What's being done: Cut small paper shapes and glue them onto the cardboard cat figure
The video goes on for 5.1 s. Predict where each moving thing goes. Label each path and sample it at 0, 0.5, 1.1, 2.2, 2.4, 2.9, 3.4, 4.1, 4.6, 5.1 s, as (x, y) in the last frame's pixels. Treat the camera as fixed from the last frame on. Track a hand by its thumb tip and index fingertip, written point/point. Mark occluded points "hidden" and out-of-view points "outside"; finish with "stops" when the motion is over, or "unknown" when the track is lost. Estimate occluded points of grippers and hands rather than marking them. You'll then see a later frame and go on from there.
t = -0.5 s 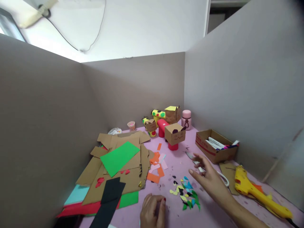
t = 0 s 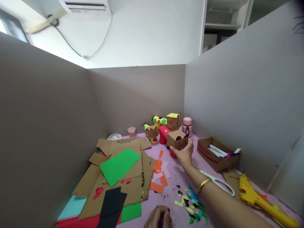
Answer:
cardboard cat figure with red body: (175, 140) (175, 141) (176, 147) (177, 150) stops
orange rectangular paper scrap: (156, 187) (156, 187) (156, 187) (156, 187) (156, 187) (156, 187) (156, 187) (156, 187) (156, 187) (161, 215)
right hand: (176, 143)/(190, 135) (174, 145)/(191, 136) (172, 154)/(194, 142) (178, 160)/(195, 144) (185, 164)/(200, 148) (208, 196)/(205, 181) (212, 210)/(205, 200) (213, 215)/(205, 208) (212, 213)/(204, 207) (214, 213)/(205, 208)

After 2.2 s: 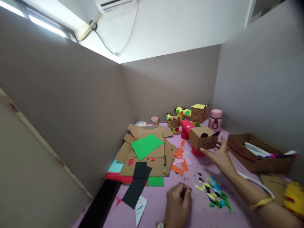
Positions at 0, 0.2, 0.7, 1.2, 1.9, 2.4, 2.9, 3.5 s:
orange rectangular paper scrap: (177, 170) (177, 170) (177, 170) (177, 170) (177, 170) (177, 170) (180, 188) (175, 187)
left hand: (187, 190)/(191, 198) (187, 192)/(192, 199) (178, 180)/(181, 181) (167, 175)/(170, 171) (145, 175)/(142, 170) (170, 173)/(172, 164) (180, 179)/(185, 180) (184, 161)/(183, 156)
right hand: (201, 148)/(222, 135) (209, 152)/(228, 140) (232, 185)/(231, 172) (235, 197)/(227, 188) (235, 202)/(226, 193) (235, 199)/(225, 192) stops

